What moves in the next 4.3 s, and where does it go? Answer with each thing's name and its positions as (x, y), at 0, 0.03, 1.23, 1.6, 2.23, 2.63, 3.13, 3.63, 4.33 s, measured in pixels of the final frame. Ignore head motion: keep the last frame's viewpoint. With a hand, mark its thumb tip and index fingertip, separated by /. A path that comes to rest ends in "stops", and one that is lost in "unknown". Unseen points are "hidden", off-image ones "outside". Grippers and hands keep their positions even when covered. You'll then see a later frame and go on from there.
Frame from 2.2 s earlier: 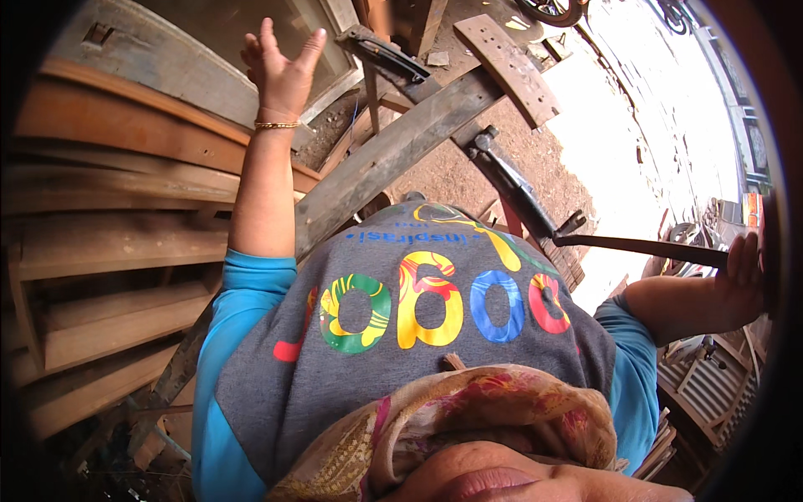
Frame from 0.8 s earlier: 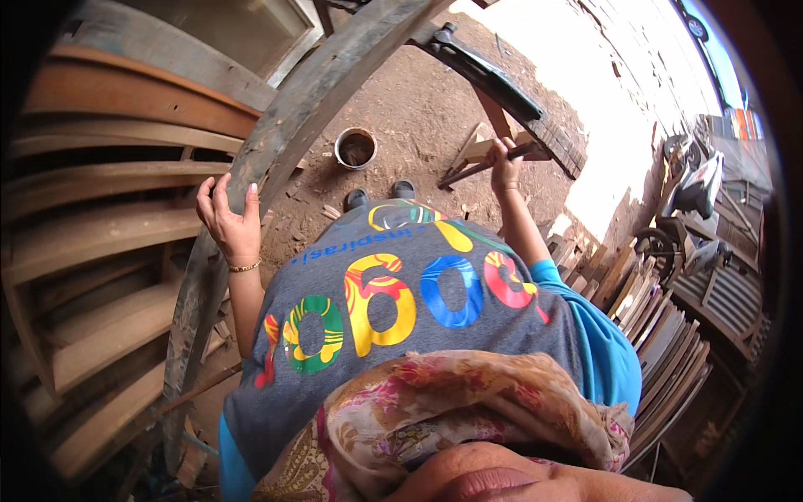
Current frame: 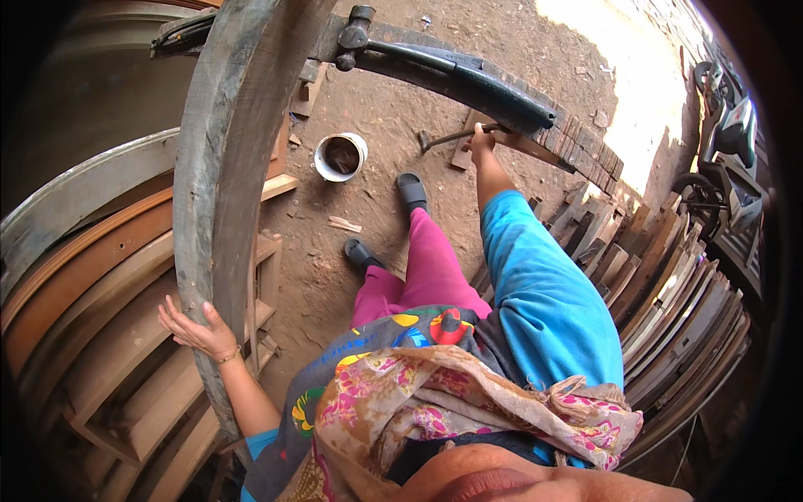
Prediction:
dark metal crowbar: (462, 134) (460, 134) (457, 162) stops
short wooden board with holes: hidden hidden (546, 123) (580, 136) (599, 205) stops
long black pincers: (183, 34) (183, 34) (183, 34) (183, 34) (173, 48) outside (208, 12) (183, 319) (192, 285)
black-handled ball-peen hammer: (442, 70) (442, 70) (442, 70) (442, 70) (442, 70) (442, 70) (442, 70) (442, 70) (442, 44)
left hand: (206, 301)/(167, 297) (206, 300)/(168, 297) (222, 270)/(173, 276) (220, 269)/(175, 269) (233, 285)/(174, 280) (219, 292)/(170, 294) (209, 295)/(167, 306) (142, 333)/(151, 312) (203, 304)/(186, 305)
right hand: (477, 123)/(478, 126) (479, 124)/(479, 128) (517, 173)/(583, 138) (583, 179)/(608, 134) (180, 73)/(162, 35) (249, 29)/(249, 8) (222, 16)/(228, 12) (220, 221)/(210, 178) (454, 68)/(470, 65)

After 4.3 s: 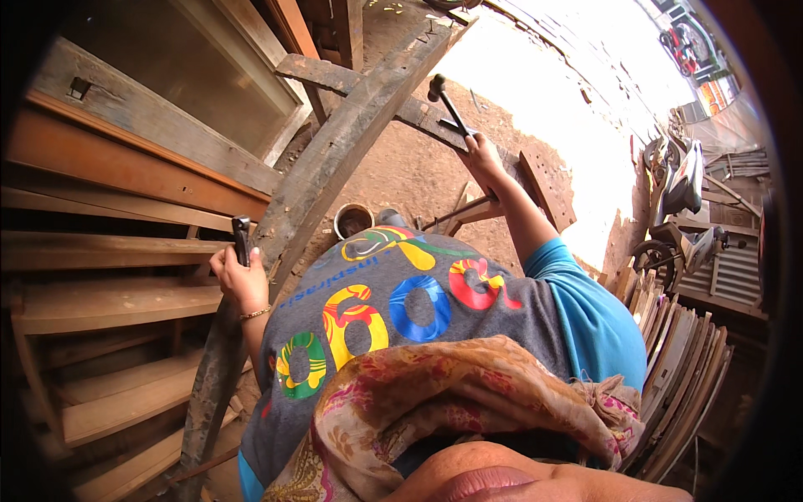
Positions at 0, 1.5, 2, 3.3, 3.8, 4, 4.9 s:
long black pincers: (242, 243) (259, 249) (258, 246) (242, 256) (260, 201) (314, 160) (517, 311)
black-handled ball-peen hammer: (460, 123) (482, 33) (480, 33) (475, 150) stops
small flat metal chisel: (452, 127) (452, 127) (452, 127) (473, 117) (544, 174) (550, 180) (550, 180)
left hand: (256, 252)/(238, 249) (287, 261)/(246, 253) (287, 260)/(245, 250) (272, 265)/(231, 252) (265, 182)/(274, 181) (276, 104)/(324, 117) (377, 250)/(388, 262)
right hand: (465, 138)/(472, 140) (471, 18)/(464, 1) (467, 23)/(467, 7) (483, 127)/(480, 126) (547, 181)/(553, 172) (489, 163)/(507, 138) (500, 311)/(510, 308)

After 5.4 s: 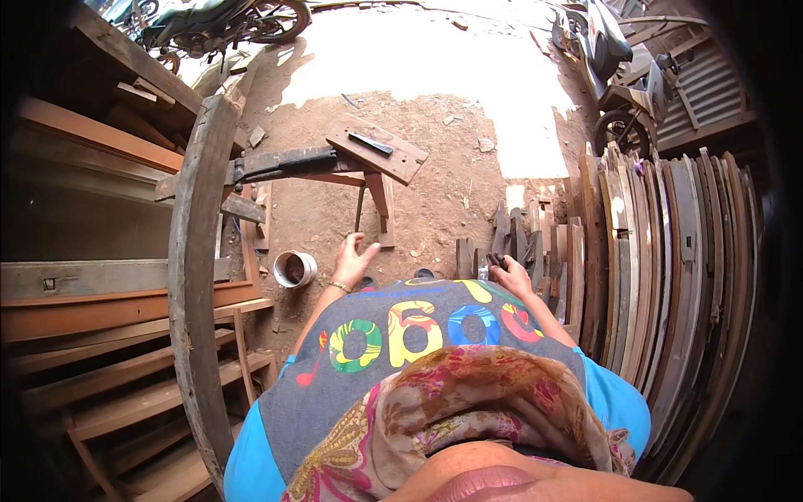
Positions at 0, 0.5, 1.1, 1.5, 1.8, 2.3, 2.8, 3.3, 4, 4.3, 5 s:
long black pincers: (498, 262) (523, 236) (534, 91) (480, 39) (385, 8) (254, 15) (173, 66) (177, 83) (180, 88) (180, 86) (181, 103)
left hand: (378, 247)/(361, 235) (394, 185)/(413, 138) (399, 187)/(396, 154) (418, 116)/(394, 104) (358, 73)/(336, 70) (278, 74)/(259, 81) (235, 116)/(227, 134) (227, 112)/(213, 142) (225, 113)/(212, 144) unknown
right hand: (491, 268)/(498, 264) (513, 239)/(517, 241) (528, 94)/(529, 98) (472, 25)/(473, 32) outside/(378, 3) outside/(238, 6) (164, 50)/(145, 75) (169, 67)/(148, 99) (173, 78)/(153, 105) (173, 79)/(153, 106) (171, 114)/(174, 116)

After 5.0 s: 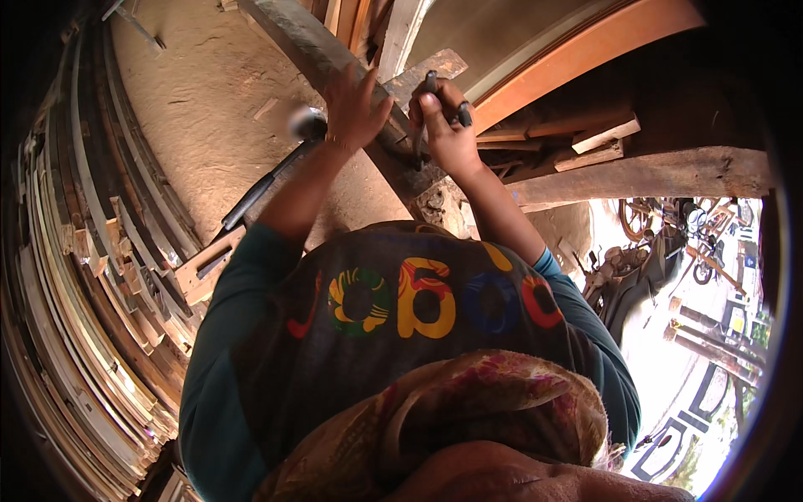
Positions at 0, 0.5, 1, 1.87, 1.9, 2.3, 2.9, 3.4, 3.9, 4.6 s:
long black pincers: (429, 123) (401, 109) (494, 99) (470, 147) (469, 147) (470, 133) (399, 115) (435, 115) (417, 100) (428, 104)
left hand: (393, 101)/(379, 69) (391, 99)/(389, 90) stops
right hand: (419, 94)/(417, 98) (373, 64)/(378, 73) (596, 93)/(575, 45) (512, 131)/(516, 115) (512, 129)/(509, 113) (511, 104)/(488, 107) (364, 58)/(371, 80) (447, 71)/(433, 94) (409, 48)/(394, 65) (409, 39)/(395, 54)

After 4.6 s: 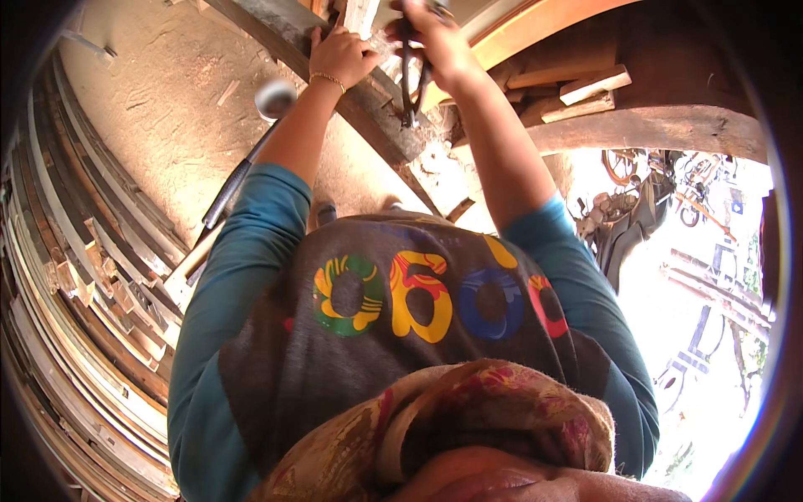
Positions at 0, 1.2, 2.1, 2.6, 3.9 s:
long black pincers: (414, 63) (393, 60) (451, 79) (449, 86) (417, 62)
right hand: outside/(372, 13) (360, 1)/(372, 24) (477, 60)/(462, 18) (478, 53)/(447, 56) (414, 11)/(404, 40)

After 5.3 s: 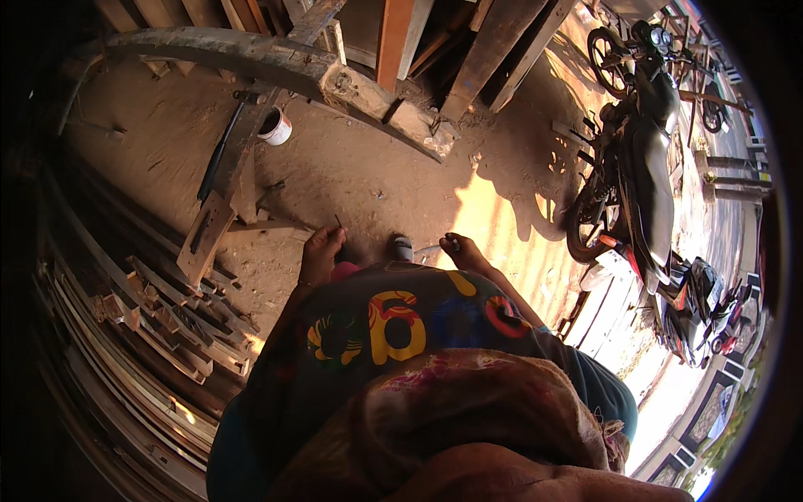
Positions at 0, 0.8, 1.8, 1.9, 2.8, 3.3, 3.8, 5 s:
long black pincers: (448, 242) (243, 324) (238, 95) (221, 101) (204, 263) (188, 254) (152, 120) (128, 58)
left hand: (340, 231)/(345, 231) (236, 328)/(230, 319) (192, 291)/(191, 286) (184, 290)/(184, 286) (183, 240)/(186, 233) (152, 169)/(156, 165) (128, 162)/(130, 160) (118, 53)/(124, 56)
right hand: (438, 242)/(441, 238) (241, 322)/(245, 319) (210, 82)/(219, 82) (196, 84)/(204, 85) (203, 243)/(207, 247) (180, 239)/(196, 237) (143, 92)/(160, 83) (115, 40)/(134, 33)

